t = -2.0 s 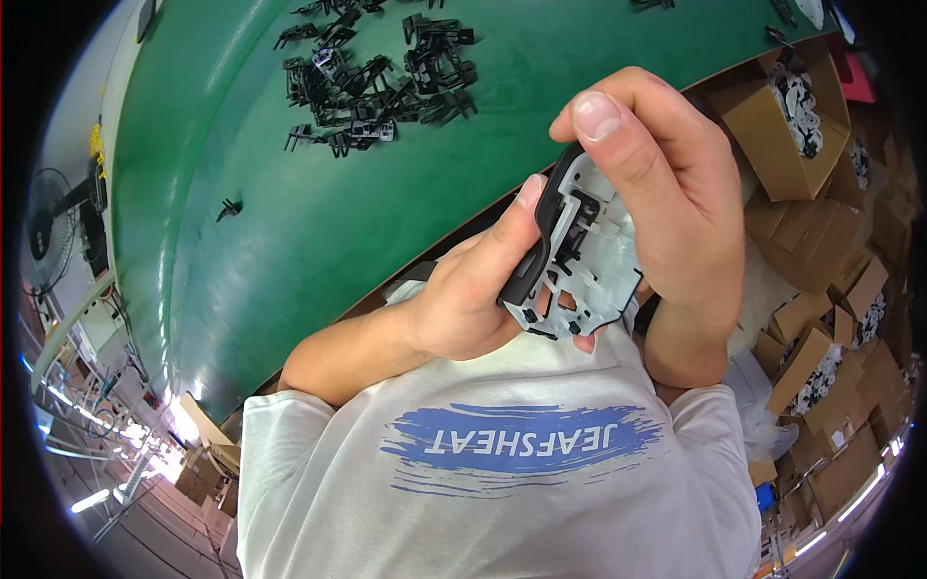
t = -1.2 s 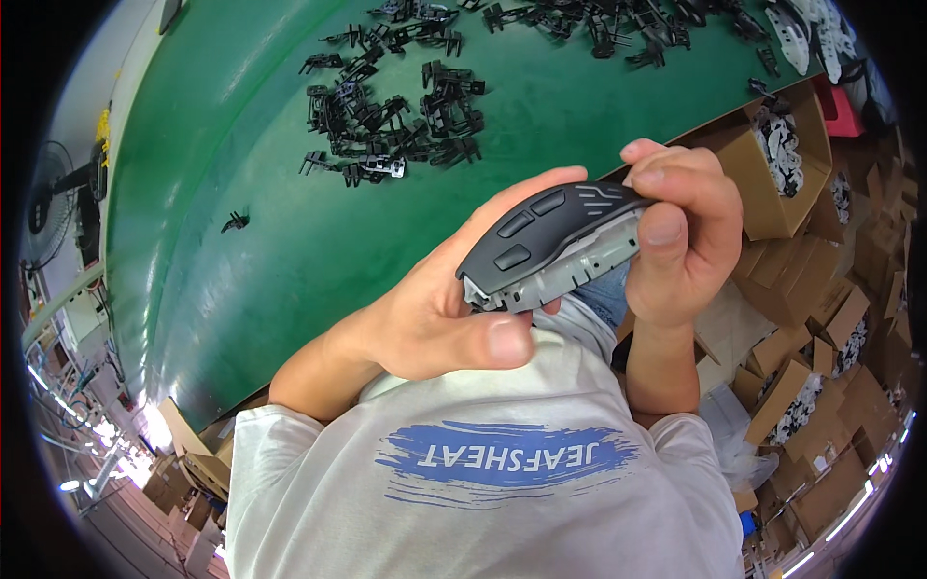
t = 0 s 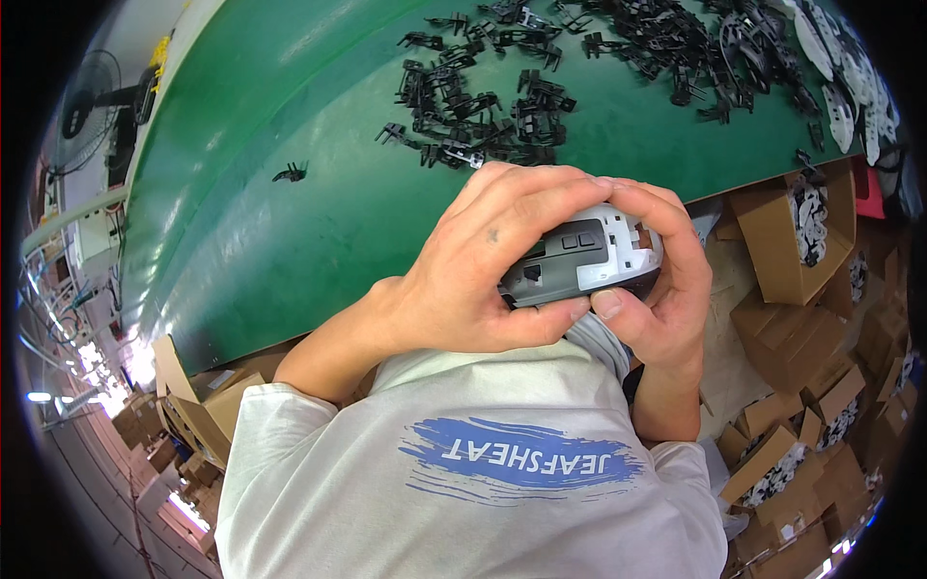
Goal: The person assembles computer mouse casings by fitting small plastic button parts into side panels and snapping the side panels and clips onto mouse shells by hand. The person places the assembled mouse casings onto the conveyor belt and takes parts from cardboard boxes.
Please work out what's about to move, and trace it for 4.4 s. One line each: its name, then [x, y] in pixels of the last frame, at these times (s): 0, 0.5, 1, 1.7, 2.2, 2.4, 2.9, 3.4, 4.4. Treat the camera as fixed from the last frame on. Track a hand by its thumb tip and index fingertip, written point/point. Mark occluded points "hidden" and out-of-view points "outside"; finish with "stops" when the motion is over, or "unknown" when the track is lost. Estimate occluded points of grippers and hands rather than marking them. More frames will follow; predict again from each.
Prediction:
black and white mouse casing: [579, 258] [559, 257] [492, 271] hidden hidden hidden hidden hidden hidden
black curved side panel: hidden hidden hidden hidden [819, 101] [819, 101] [819, 101] [810, 88] [842, 66]
left hand: [564, 298]/[597, 187] [562, 353]/[585, 176] [485, 334]/[476, 217] [209, 431]/[219, 437] [151, 328]/[145, 331] [202, 199]/[188, 180] [345, 115]/[332, 77] [351, 117]/[330, 81] [307, 128]/[283, 100]
right hand: [599, 293]/[616, 191] [583, 318]/[598, 192] [538, 313]/[540, 147] [459, 298]/[427, 251] [566, 265]/[550, 213] [700, 177]/[698, 145] [812, 140]/[825, 131] [805, 108]/[816, 86] [832, 95]/[836, 98]

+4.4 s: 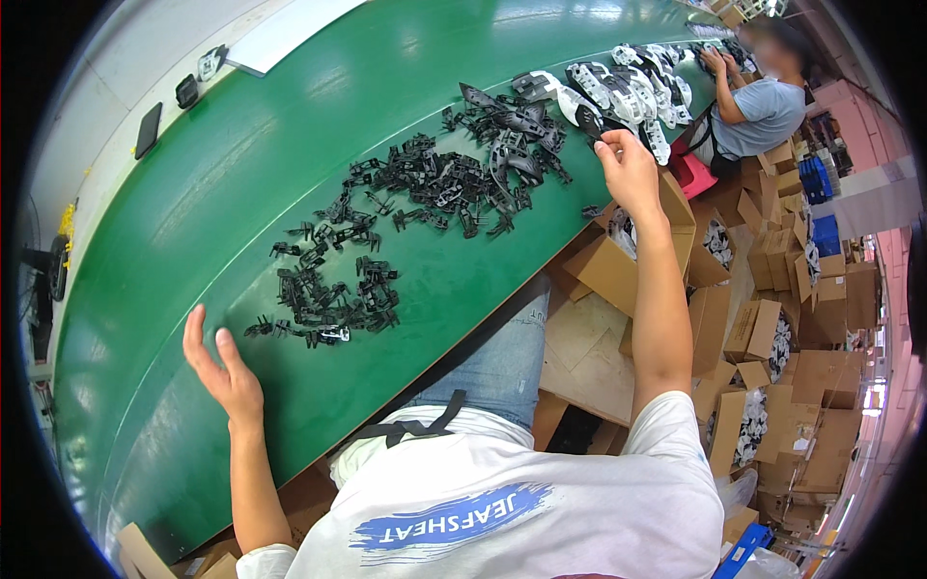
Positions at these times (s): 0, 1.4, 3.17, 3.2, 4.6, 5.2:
black curved side panel: [591, 124] [372, 326] [363, 322] [363, 322] [363, 361] [366, 355]
small black button part: hidden [409, 335] [421, 326] [421, 326] [398, 350] [401, 355]
left hand: [222, 331]/[198, 308] [364, 305]/[378, 319] [364, 306]/[377, 311] [364, 305]/[378, 310] [379, 311]/[395, 323] [379, 314]/[392, 317]
right hand: [600, 144]/[606, 142] [423, 335]/[419, 324] [428, 321]/[425, 310] [429, 320]/[425, 310] [407, 332]/[392, 321] [416, 342]/[399, 336]

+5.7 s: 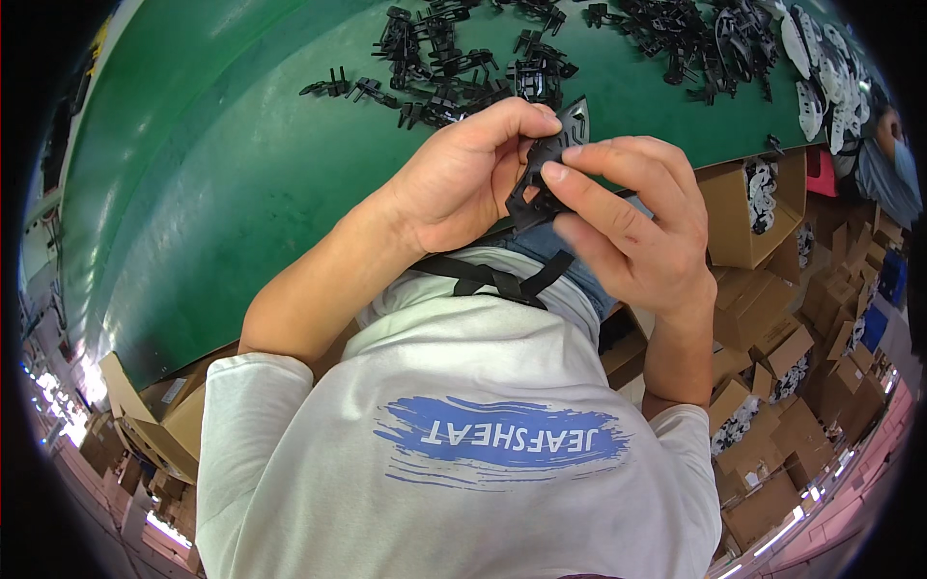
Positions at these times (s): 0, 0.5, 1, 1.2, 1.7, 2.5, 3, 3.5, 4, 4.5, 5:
black curved side panel: [550, 164] [554, 178] [572, 158] [584, 163] [598, 181] [706, 229] [741, 212] [745, 198] [755, 236] [741, 233] [744, 217]
small black button part: [547, 198] [548, 210] [567, 181] [581, 186] [596, 213] [701, 246] [735, 230] [742, 216] [754, 250] [742, 247] [744, 232]
left hand: [542, 113]/[553, 136] [558, 131]/[569, 152] [544, 115]/[575, 125] [553, 127]/[585, 137] [583, 188]/[595, 150] [708, 223]/[711, 207] [748, 209]/[747, 197] [751, 205]/[751, 176] [767, 246]/[781, 210] [745, 231]/[753, 213] [752, 212]/[753, 183]
right hand: [573, 205]/[556, 177] [586, 226]/[569, 199] [577, 214]/[566, 205] [585, 224]/[577, 220] [628, 242]/[654, 183] [702, 255]/[710, 226] [753, 239]/[733, 187] [729, 247]/[734, 209] [740, 267]/[743, 240] [730, 273]/[743, 236] [728, 262]/[749, 224]

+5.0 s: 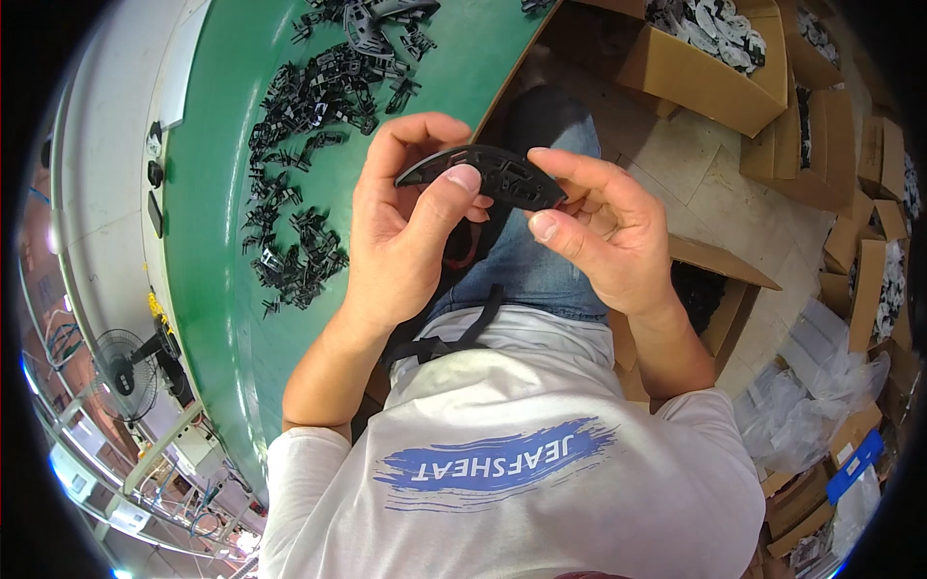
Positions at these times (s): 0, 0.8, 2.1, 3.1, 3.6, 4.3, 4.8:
black curved side panel: [487, 172] [599, 148] [440, 197] [338, 225] [344, 264] [370, 290] [364, 275]
small black button part: [513, 181] [614, 158] [457, 199] [351, 231] [352, 271] [375, 298] [371, 287]
white and black mouse shell: hidden outside [375, 433] [222, 347] [214, 335] [222, 343] [230, 329]
left hand: [464, 170]/[459, 130] outside [430, 435]/[433, 386] [253, 315]/[289, 255] [246, 289]/[266, 263] [258, 295]/[287, 255] [248, 294]/[273, 258]
right hand: [540, 226]/[533, 152] [630, 196]/[633, 149] [486, 237]/[473, 169] [370, 266]/[368, 211] [372, 290]/[363, 264] [393, 284]/[368, 290] [391, 297]/[358, 266]

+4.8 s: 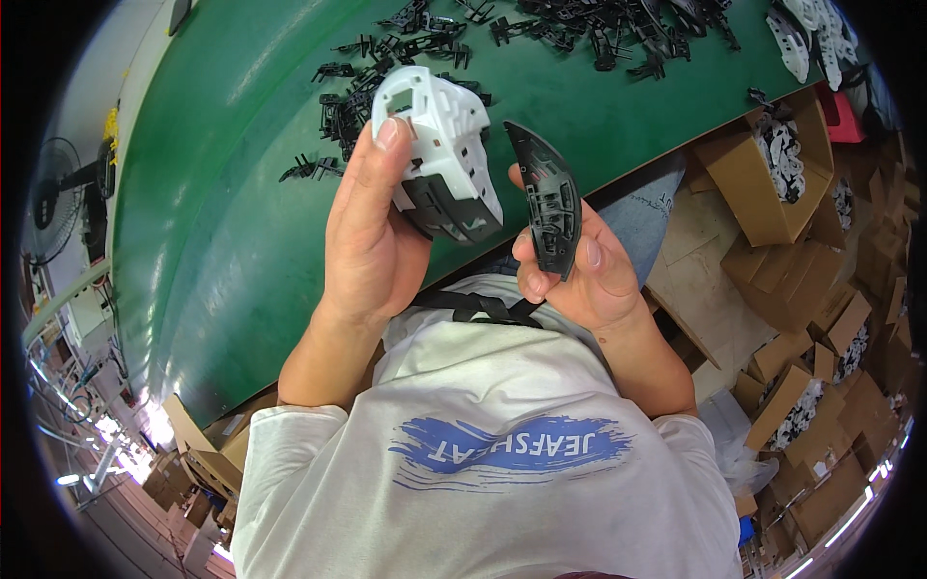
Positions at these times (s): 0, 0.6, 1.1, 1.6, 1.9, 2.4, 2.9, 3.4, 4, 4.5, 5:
black curved side panel: [549, 195] [546, 174] [532, 174] [551, 185] [534, 187] [539, 200] [540, 208] [537, 200] [588, 271] hidden hidden
small black button part: [550, 213] [540, 195] hidden hidden hidden hidden hidden hidden hidden hidden hidden
white and black mouse shell: [439, 153] [473, 181] [477, 181] [492, 193] [481, 195] [484, 209] [478, 222] [485, 208] [545, 256] [531, 267] [510, 281]
left hand: [376, 122]/[423, 101] [456, 139]/[470, 145] [478, 154]/[471, 148] [511, 184]/[485, 159] [487, 187]/[472, 165] [491, 199]/[477, 176] [475, 230]/[456, 193] [482, 207]/[471, 181] [552, 235]/[543, 218] [527, 241]/[535, 228] [502, 230]/[520, 228]
right hand: [598, 240]/[522, 178] [552, 233]/[545, 150] [529, 249]/[550, 153] [531, 258]/[562, 155] [521, 271]/[539, 180] [531, 282]/[539, 211] [531, 299]/[537, 223] [539, 276]/[545, 212] [608, 247]/[569, 181] [584, 246]/[542, 185] [538, 242]/[512, 209]

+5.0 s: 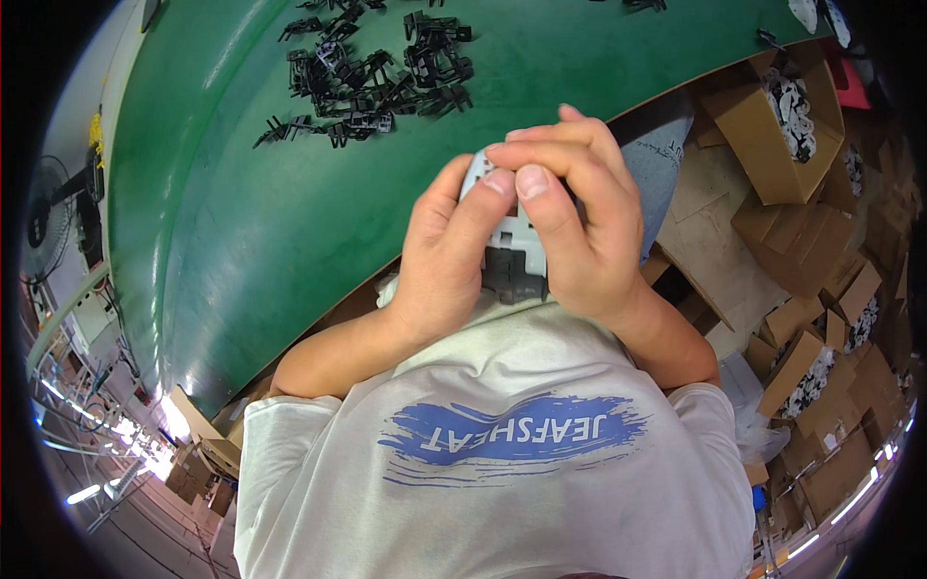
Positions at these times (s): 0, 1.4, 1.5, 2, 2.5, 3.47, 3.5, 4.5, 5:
black curved side panel: hidden [552, 249] [562, 233] [570, 248] [591, 241] [575, 249] [585, 238] [613, 198] [529, 158]
white and black mouse shell: [507, 229] [514, 231] [518, 231] [527, 244] [538, 252] [526, 228] [536, 220] [556, 166] [513, 125]
left hand: [494, 170]/[516, 170] [514, 195]/[532, 189] [512, 197]/[533, 192] [533, 226]/[536, 207] [550, 257]/[533, 240] [346, 190]/[454, 121] [323, 185]/[419, 95] [562, 225]/[509, 93] [505, 157]/[489, 95]
right hand: [537, 180]/[505, 146] [570, 157]/[510, 108] [583, 157]/[516, 103] [591, 177]/[547, 107] [633, 152]/[499, 135] [618, 232]/[472, 174] [634, 222]/[483, 170] [677, 105]/[601, 69] [591, 163]/[558, 92]

